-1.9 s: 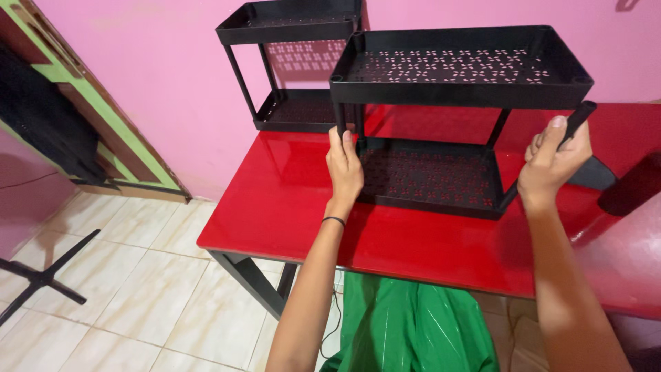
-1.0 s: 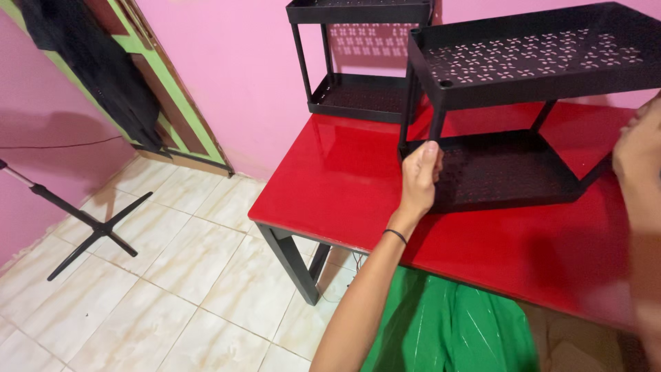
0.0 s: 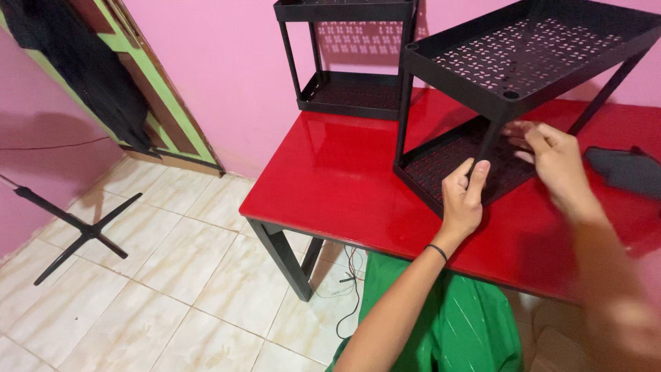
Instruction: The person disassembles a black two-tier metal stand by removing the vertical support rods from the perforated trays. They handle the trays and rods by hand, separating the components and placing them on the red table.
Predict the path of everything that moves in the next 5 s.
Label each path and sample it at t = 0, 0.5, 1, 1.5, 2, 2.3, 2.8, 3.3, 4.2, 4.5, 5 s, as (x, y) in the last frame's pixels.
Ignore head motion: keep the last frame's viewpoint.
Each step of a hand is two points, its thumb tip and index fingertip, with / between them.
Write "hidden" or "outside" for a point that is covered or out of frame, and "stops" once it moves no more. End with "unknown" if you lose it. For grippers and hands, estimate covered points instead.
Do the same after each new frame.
left hand: (484, 163)/(481, 186) (475, 166)/(497, 176) (518, 189)/(519, 179) (567, 148)/(613, 99) (539, 115)/(578, 73) (538, 110)/(575, 74) (541, 106)/(580, 73) (544, 108)/(576, 72) (538, 109)/(559, 78) (533, 110)/(542, 85) (538, 109)/(553, 85)
right hand: (530, 129)/(515, 128) (568, 123)/(513, 119) (589, 110)/(565, 117) (565, 118)/(573, 101) (588, 116)/(579, 89) (591, 111)/(572, 107) (588, 114)/(564, 111) (589, 115)/(562, 126) (591, 114)/(566, 110) (591, 114)/(562, 124) (591, 113)/(563, 126)

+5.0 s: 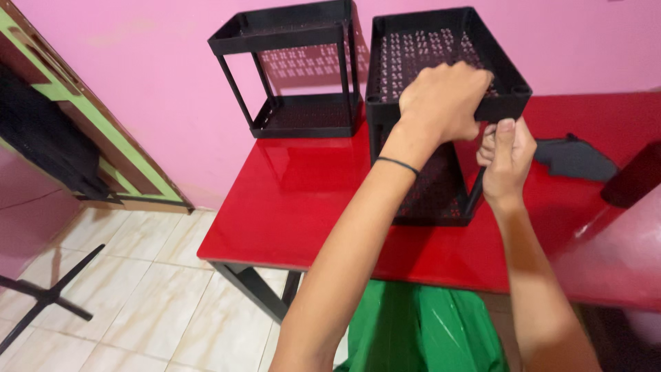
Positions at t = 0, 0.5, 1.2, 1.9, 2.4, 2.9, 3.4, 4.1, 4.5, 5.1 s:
left hand: (466, 120)/(474, 96) (475, 104)/(495, 87) (473, 104)/(496, 79) (469, 105)/(490, 85) (486, 106)/(498, 78) (493, 114)/(497, 88) (496, 122)/(496, 90) (499, 116)/(520, 76) (484, 115)/(517, 76) (474, 111)/(500, 87)
right hand: (511, 119)/(492, 132) (514, 119)/(493, 127) (511, 118)/(491, 123) (512, 117)/(491, 123) (512, 116)/(492, 120) (510, 117)/(486, 115) (511, 117)/(486, 120) (514, 118)/(493, 125) (511, 119)/(494, 129) (500, 121)/(489, 119)

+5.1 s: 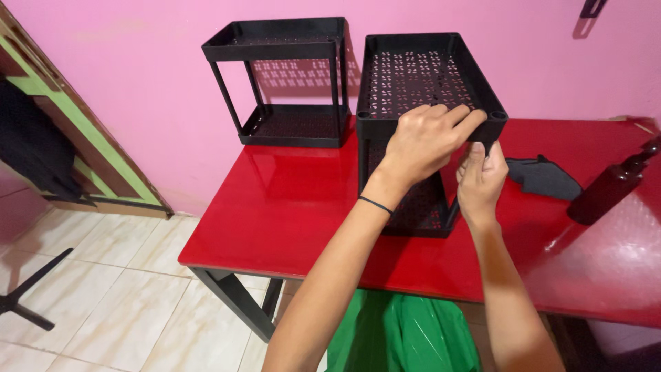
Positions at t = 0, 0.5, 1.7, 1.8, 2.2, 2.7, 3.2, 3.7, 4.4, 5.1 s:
left hand: (455, 130)/(478, 110) (461, 130)/(477, 112) (469, 133)/(488, 99) (477, 141)/(501, 110) (469, 144)/(509, 104) (473, 133)/(519, 108) (472, 144)/(510, 105) (476, 143)/(505, 103) (483, 151)/(508, 111) (474, 147)/(496, 106)
right hand: (478, 140)/(468, 138) (480, 142)/(473, 133) (484, 140)/(478, 139) (486, 141)/(478, 135) (482, 143)/(473, 141) (479, 141)/(477, 141) (481, 142)/(473, 135) (480, 141)/(469, 130) (495, 144)/(476, 130) (492, 146)/(475, 131)

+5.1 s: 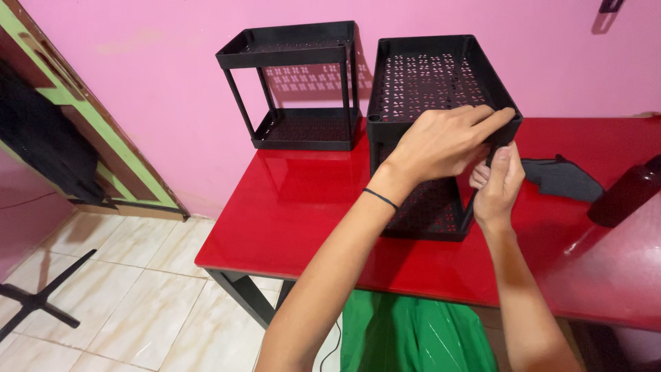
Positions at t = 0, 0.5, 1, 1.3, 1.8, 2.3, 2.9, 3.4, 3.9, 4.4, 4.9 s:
left hand: (488, 148)/(510, 107) (479, 130)/(492, 107) (479, 133)/(499, 103) (481, 135)/(500, 105) (480, 140)/(501, 103) (501, 139)/(527, 104) (501, 146)/(535, 117) (506, 150)/(537, 113) (511, 136)/(543, 96) (492, 145)/(507, 80) (401, 177)/(405, 178)
right hand: (507, 147)/(489, 132) (506, 145)/(487, 135) (508, 146)/(488, 132) (509, 144)/(488, 138) (506, 147)/(487, 138) (516, 144)/(504, 146) (516, 144)/(513, 150) (521, 146)/(506, 137) (519, 141)/(499, 152) (512, 142)/(496, 148) (518, 138)/(506, 140)

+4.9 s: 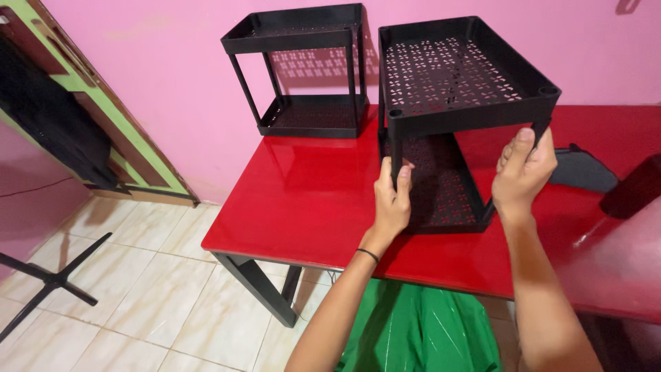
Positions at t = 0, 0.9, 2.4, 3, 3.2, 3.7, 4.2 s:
left hand: (406, 166)/(409, 168) (489, 188)/(497, 184) (491, 272)/(470, 230) (492, 125)/(543, 88) (493, 112)/(547, 88) (507, 124)/(547, 98) (521, 121)/(560, 84)
right hand: (528, 128)/(516, 129) (554, 152)/(553, 128) (552, 131)/(514, 150) (541, 129)/(515, 136) (529, 130)/(528, 126) (530, 127)/(517, 124) (529, 128)/(519, 119)

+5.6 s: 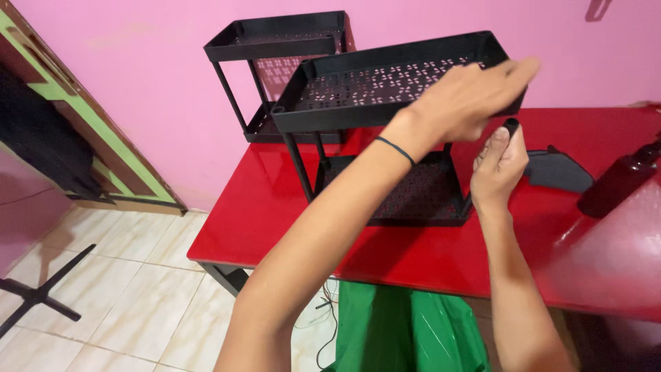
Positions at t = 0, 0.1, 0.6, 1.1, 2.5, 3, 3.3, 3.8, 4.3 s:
left hand: (484, 116)/(531, 62) (490, 127)/(534, 78) (328, 130)/(291, 100) (295, 129)/(282, 109) (371, 140)/(369, 151) (416, 166)/(429, 157) (397, 167)/(412, 162) (427, 144)/(443, 156) (449, 145)/(457, 149)
right hand: (504, 127)/(492, 139) (502, 133)/(496, 117) (505, 124)/(493, 133) (506, 123)/(493, 134) (525, 108)/(515, 112) (442, 142)/(430, 150) (447, 149)/(426, 147) (475, 144)/(449, 161) (463, 145)/(447, 136)

